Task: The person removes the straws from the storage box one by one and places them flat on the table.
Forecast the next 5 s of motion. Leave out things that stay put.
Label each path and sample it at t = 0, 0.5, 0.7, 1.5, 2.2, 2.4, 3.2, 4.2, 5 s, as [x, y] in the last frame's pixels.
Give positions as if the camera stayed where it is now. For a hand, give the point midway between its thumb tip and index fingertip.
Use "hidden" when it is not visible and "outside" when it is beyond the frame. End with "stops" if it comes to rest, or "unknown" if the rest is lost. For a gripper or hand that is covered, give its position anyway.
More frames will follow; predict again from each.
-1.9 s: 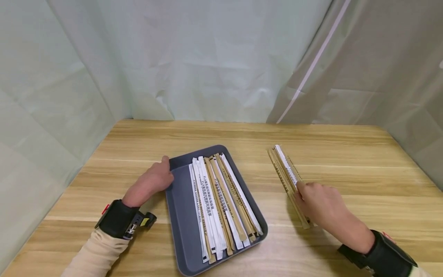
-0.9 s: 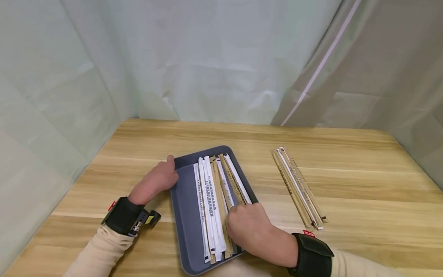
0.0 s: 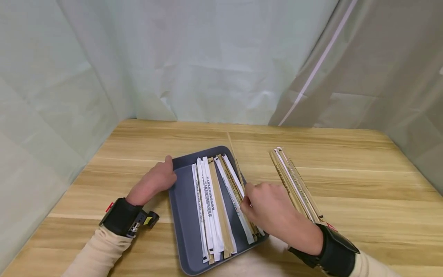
brown paper-wrapped straw: [241, 175] [247, 177] [251, 179] [266, 185] [283, 184] [286, 184] [294, 183] stops
right hand: [245, 202] [252, 202] [256, 203] [267, 203] [288, 203] [289, 203] [299, 204] [262, 203] [216, 230]

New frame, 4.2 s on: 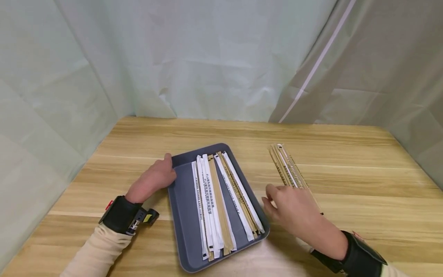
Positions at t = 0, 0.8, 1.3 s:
right hand: [262, 200] [216, 228] [223, 224]

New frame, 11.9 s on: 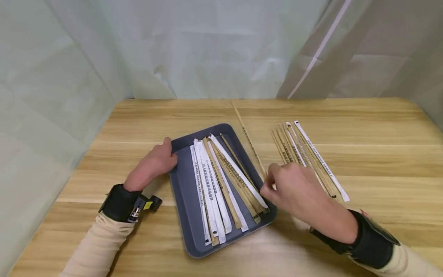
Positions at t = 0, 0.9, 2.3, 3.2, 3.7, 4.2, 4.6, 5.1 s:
brown paper-wrapped straw: [252, 148] [307, 152] [307, 151] [310, 150] [311, 152] [311, 159] stops
right hand: [262, 188] [309, 180] [314, 180] [316, 180] [322, 179] [330, 187] [265, 188] [247, 209]

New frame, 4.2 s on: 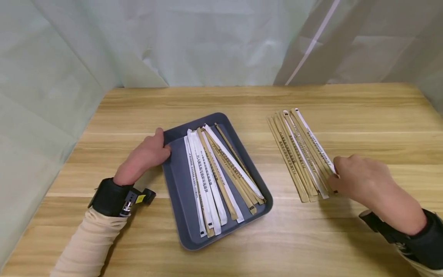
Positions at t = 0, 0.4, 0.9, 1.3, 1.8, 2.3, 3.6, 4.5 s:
brown paper-wrapped straw: [230, 173] [230, 173] [229, 172] [239, 137] [271, 130] [287, 138] [307, 143] [313, 151]
right hand: [328, 178] [260, 180] [243, 202] [257, 179] [286, 170] [300, 171] [321, 177] [324, 178]

